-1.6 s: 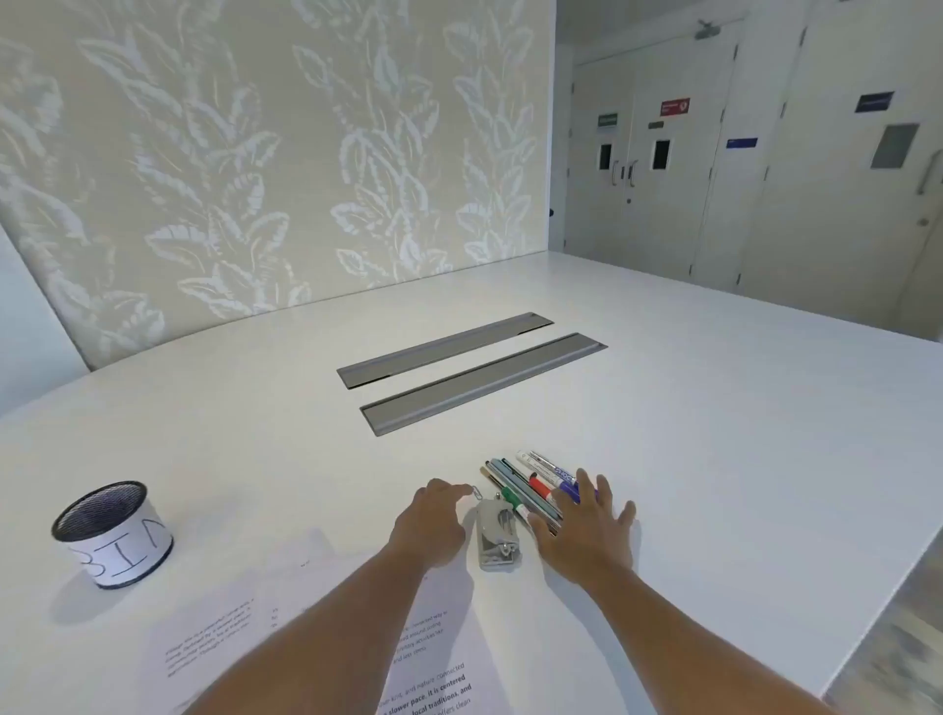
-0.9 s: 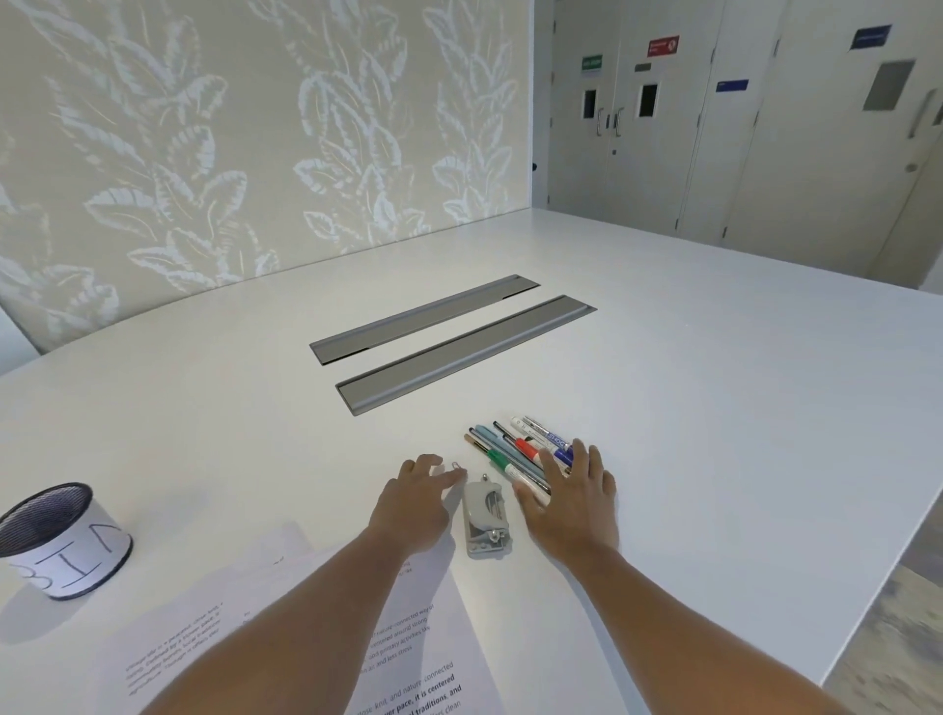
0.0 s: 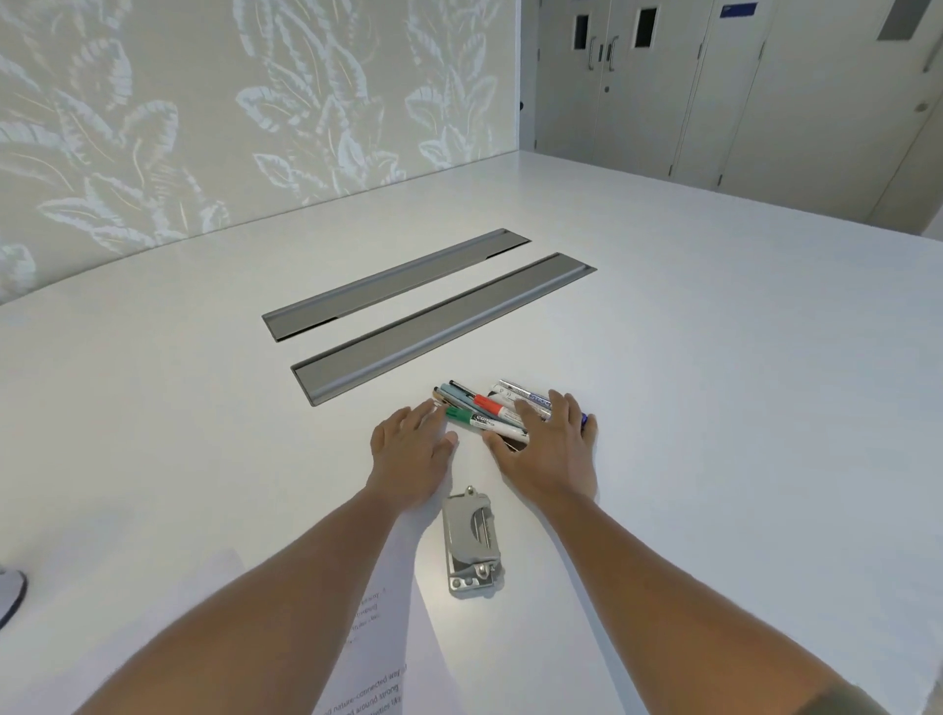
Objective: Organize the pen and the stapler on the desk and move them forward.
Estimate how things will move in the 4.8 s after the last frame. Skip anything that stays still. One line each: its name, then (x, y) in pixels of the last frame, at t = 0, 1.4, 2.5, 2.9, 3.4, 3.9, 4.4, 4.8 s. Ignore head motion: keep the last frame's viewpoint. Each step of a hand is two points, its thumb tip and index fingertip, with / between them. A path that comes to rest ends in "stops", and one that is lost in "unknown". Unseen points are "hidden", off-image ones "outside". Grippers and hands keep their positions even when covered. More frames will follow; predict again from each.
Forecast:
bunch of pens and markers: (501, 414) (497, 363) (506, 376) stops
grey metal hole punch: (471, 543) (471, 543) (471, 543) (471, 543) (470, 526) (411, 484) (289, 445) (238, 445)
left hand: (446, 431)/(442, 404) (470, 371)/(458, 352) (433, 403)/(444, 408) (428, 479)/(449, 465) (451, 521)/(456, 488) (379, 487)/(403, 460) (256, 452)/(263, 427) (210, 453)/(212, 435)
right hand: (493, 430)/(516, 406) (490, 376)/(510, 357) (502, 409)/(517, 395) (475, 452)/(490, 441) (451, 559)/(470, 509) (435, 495)/(422, 477) (327, 435)/(328, 428) (279, 428)/(283, 428)

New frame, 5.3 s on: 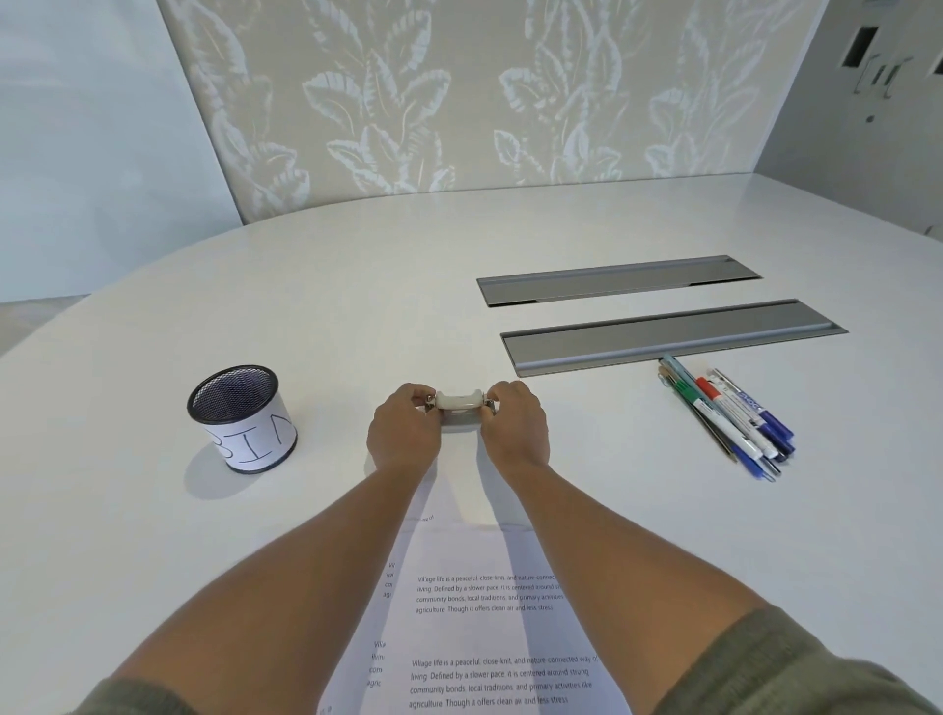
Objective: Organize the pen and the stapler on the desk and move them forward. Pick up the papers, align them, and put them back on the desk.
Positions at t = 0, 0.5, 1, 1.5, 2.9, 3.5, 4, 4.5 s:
stack of printed papers: (474, 646) (474, 646) (474, 646) (483, 620) (473, 551) (466, 552) (444, 548) (431, 502)
left hand: (435, 407)/(434, 392) (428, 431)/(399, 410) (422, 532)/(410, 483) (416, 603)/(401, 520) (321, 505)/(283, 482) (293, 600)/(266, 568) (281, 478)/(312, 468) (334, 450)/(335, 431)
right hand: (491, 405)/(491, 407) (489, 427)/(504, 412) (493, 513)/(520, 469) (553, 620)/(566, 521) (537, 509)/(541, 493) (522, 506)/(539, 468) (510, 495)/(515, 477) (499, 444)/(507, 419)

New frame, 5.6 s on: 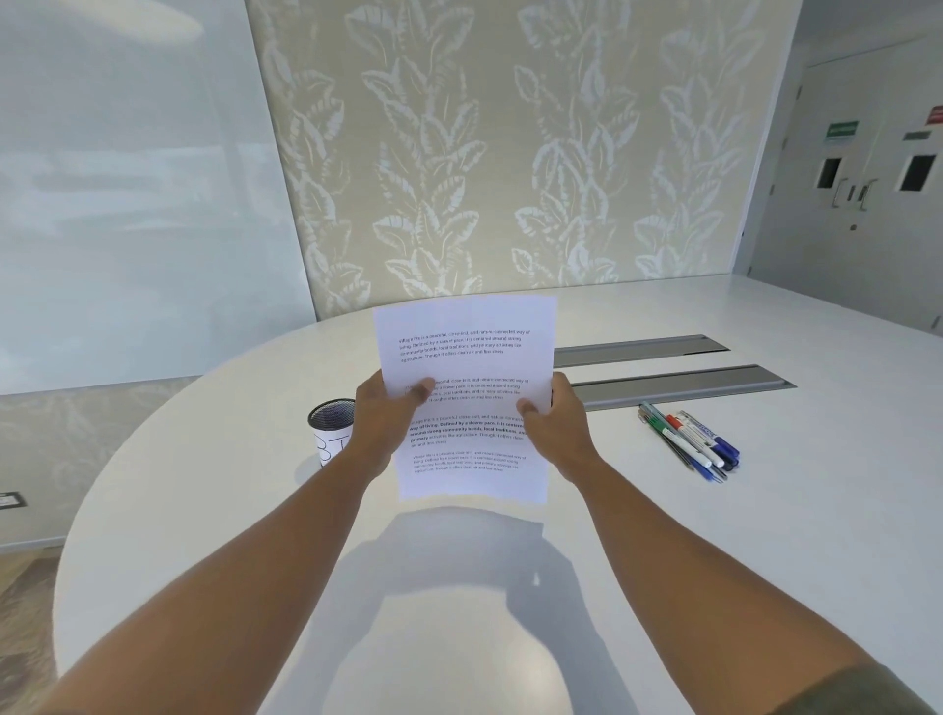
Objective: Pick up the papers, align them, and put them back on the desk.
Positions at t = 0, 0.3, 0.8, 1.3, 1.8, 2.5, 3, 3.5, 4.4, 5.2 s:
stack of printed papers: (469, 401) (467, 423) (481, 384) (483, 371) (467, 404) (470, 439) (470, 449) (467, 432) (450, 453) (527, 457)
left hand: (430, 383)/(426, 374) (432, 442)/(429, 426) (402, 427)/(390, 419) (429, 411)/(418, 394) (402, 412)/(394, 402) (406, 451)/(400, 441) (401, 497)/(399, 477) (389, 461)/(382, 450) (416, 406)/(407, 424) (467, 437)/(466, 449)
right hand: (525, 403)/(532, 394) (525, 444)/(527, 429) (527, 423)/(527, 405) (511, 431)/(516, 406) (560, 422)/(573, 413) (567, 480)/(563, 470) (566, 498)/(560, 487) (574, 456)/(565, 451) (566, 433)/(562, 423) (584, 456)/(579, 444)

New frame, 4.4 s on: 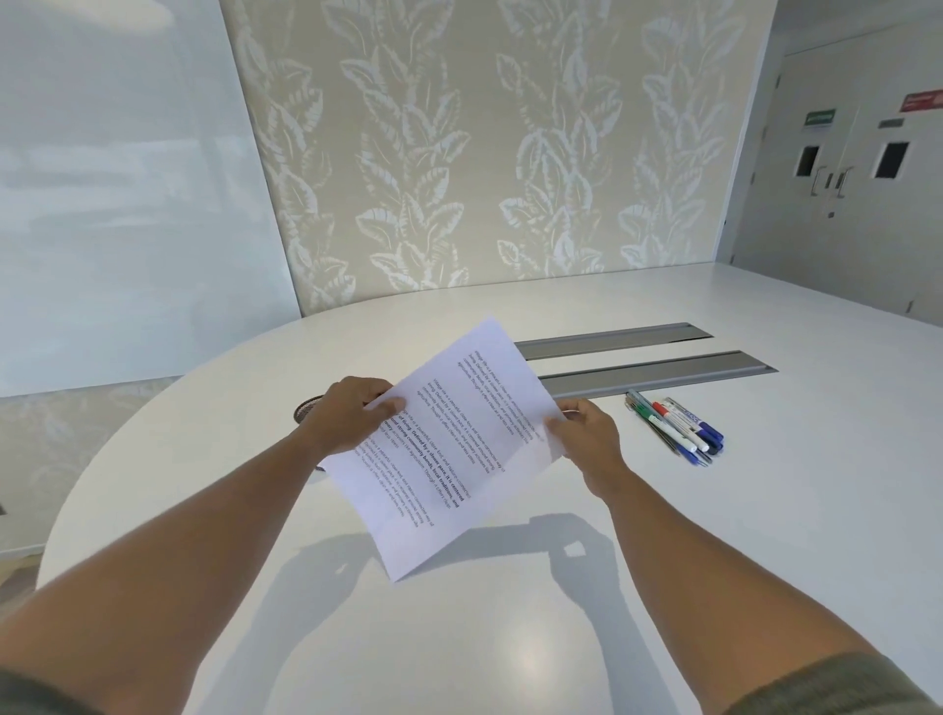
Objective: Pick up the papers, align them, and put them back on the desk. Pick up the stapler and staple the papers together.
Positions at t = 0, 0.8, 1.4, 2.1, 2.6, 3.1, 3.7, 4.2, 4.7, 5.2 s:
grey metal hole punch: hidden hidden (473, 423) (477, 425) (442, 444) (416, 503) (417, 528) (416, 530) (417, 528) (426, 523)
stack of printed papers: (439, 445) (516, 447) (544, 454) (549, 453) (539, 450) (523, 478) (518, 515) (522, 522) (523, 516) (513, 526)
left hand: (403, 400)/(394, 417) (456, 430)/(456, 441) (466, 415)/(463, 435) (474, 419)/(478, 419) (426, 427)/(432, 434) (401, 483)/(399, 490) (404, 500)/(406, 519) (403, 500)/(406, 521) (406, 502)/(396, 518) (417, 497)/(420, 514)
right hand: (554, 423)/(550, 412) (572, 445)/(567, 433) (600, 459)/(591, 449) (606, 455)/(599, 441) (595, 451)/(587, 438) (582, 470)/(569, 462) (576, 495)/(560, 487) (576, 497)/(561, 488) (575, 494)/(561, 482) (563, 501)/(552, 491)

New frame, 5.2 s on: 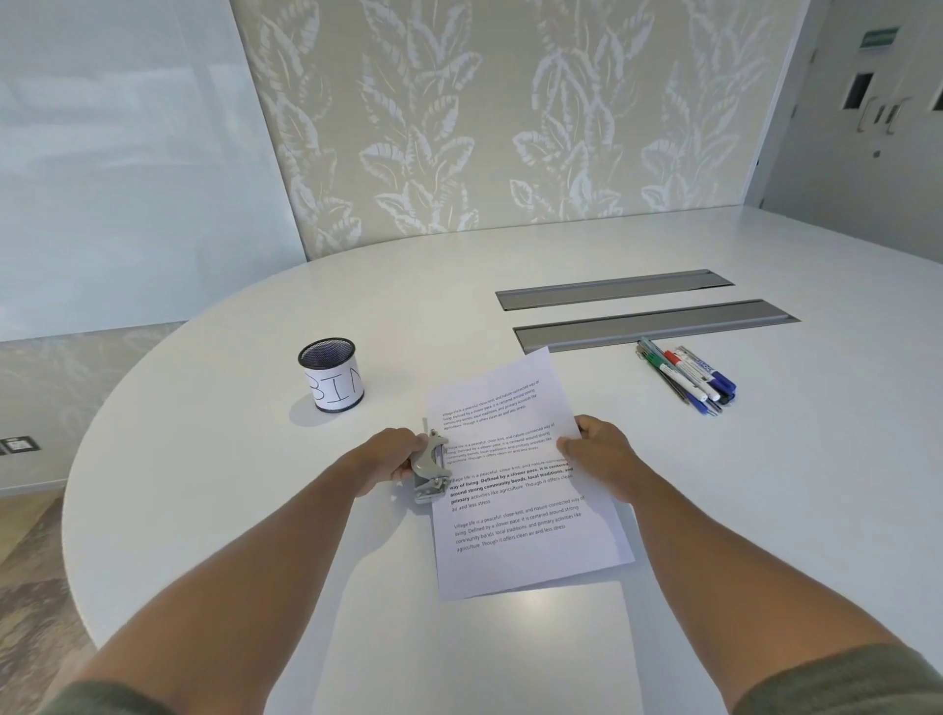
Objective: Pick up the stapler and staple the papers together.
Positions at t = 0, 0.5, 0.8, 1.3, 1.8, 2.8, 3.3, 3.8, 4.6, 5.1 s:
stack of printed papers: (516, 469) (516, 483) (511, 486) (504, 489) (504, 489) (504, 489) (504, 489) (504, 489) (527, 492) (536, 466)
left hand: (421, 439)/(424, 455) (420, 452)/(424, 463) (422, 440)/(411, 462) (431, 444)/(421, 462) (426, 458)/(416, 465) (431, 460)/(408, 458) (425, 464)/(416, 459) (377, 488)/(391, 495) (487, 512)/(482, 522) (477, 470)/(489, 481)
right hand: (567, 446)/(556, 436) (565, 446)/(575, 458) (562, 442)/(563, 451) (541, 446)/(561, 437) (527, 462)/(535, 452) (524, 462)/(535, 453) (524, 463)/(535, 452) (535, 451)/(549, 440) (552, 457)/(572, 456) (566, 446)/(591, 439)

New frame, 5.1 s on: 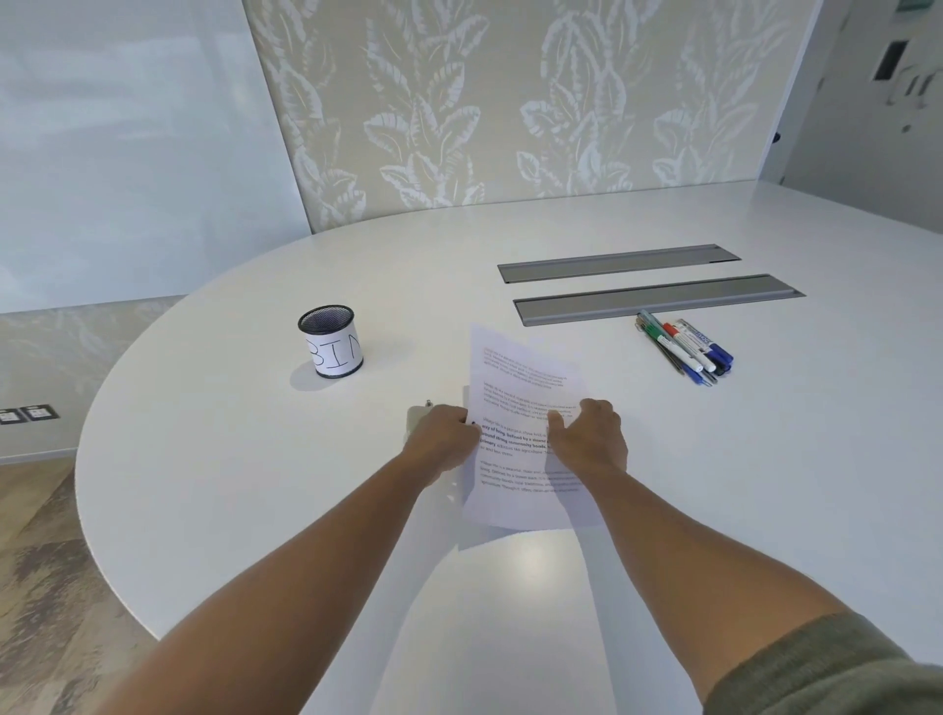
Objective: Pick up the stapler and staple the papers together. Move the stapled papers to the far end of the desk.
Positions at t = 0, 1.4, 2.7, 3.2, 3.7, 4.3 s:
stack of printed papers: (528, 431) (526, 374) (531, 317) (539, 313) (512, 291) (481, 282)
left hand: (468, 431)/(480, 442) (455, 330)/(458, 345) (473, 360)/(473, 354) (479, 406)/(484, 405) (468, 373)/(479, 365) (446, 343)/(460, 332)
right hand: (557, 411)/(583, 406) (590, 374)/(591, 366) (594, 381)/(591, 376) (593, 413)/(585, 402) (583, 367)/(573, 353) (552, 326)/(544, 324)

